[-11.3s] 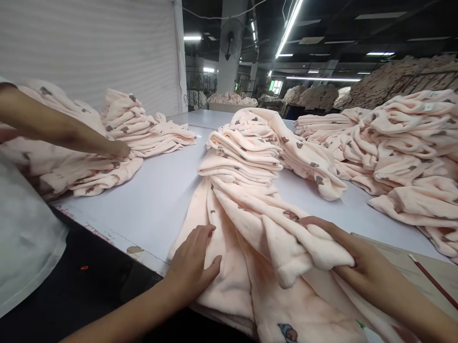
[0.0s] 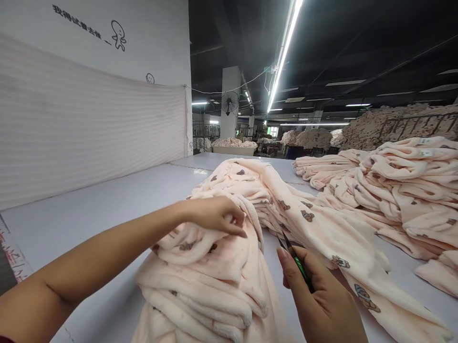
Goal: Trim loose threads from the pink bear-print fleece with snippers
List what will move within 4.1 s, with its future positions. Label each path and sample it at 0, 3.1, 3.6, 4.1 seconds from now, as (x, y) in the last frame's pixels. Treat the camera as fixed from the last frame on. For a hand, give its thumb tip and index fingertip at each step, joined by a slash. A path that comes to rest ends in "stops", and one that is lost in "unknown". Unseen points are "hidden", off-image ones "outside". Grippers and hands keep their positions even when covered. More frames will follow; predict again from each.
stack of pink bear-print fleece garments: (211, 267) (200, 253) (201, 252) (204, 254)
left hand: (246, 240)/(234, 237) (231, 240)/(228, 246) (228, 235)/(229, 243) (226, 229)/(238, 232)

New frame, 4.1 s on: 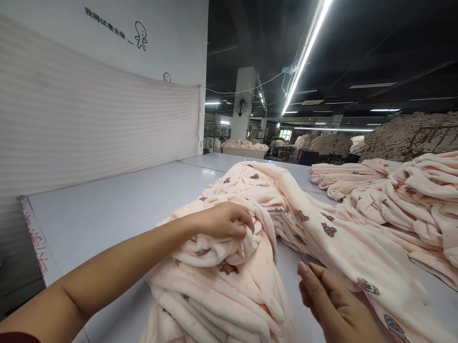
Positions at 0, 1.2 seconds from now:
stack of pink bear-print fleece garments: (218, 262) (221, 276)
left hand: (242, 237)/(256, 243) (232, 264)/(233, 269)

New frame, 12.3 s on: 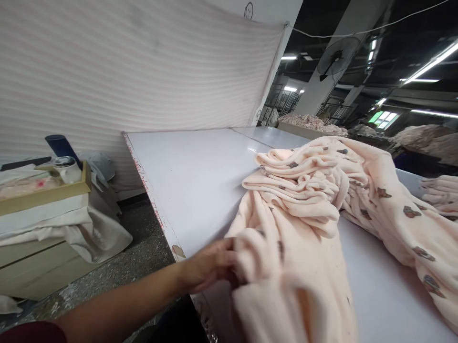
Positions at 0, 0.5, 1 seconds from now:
left hand: (246, 270)/(260, 257) outside/(350, 320) unknown

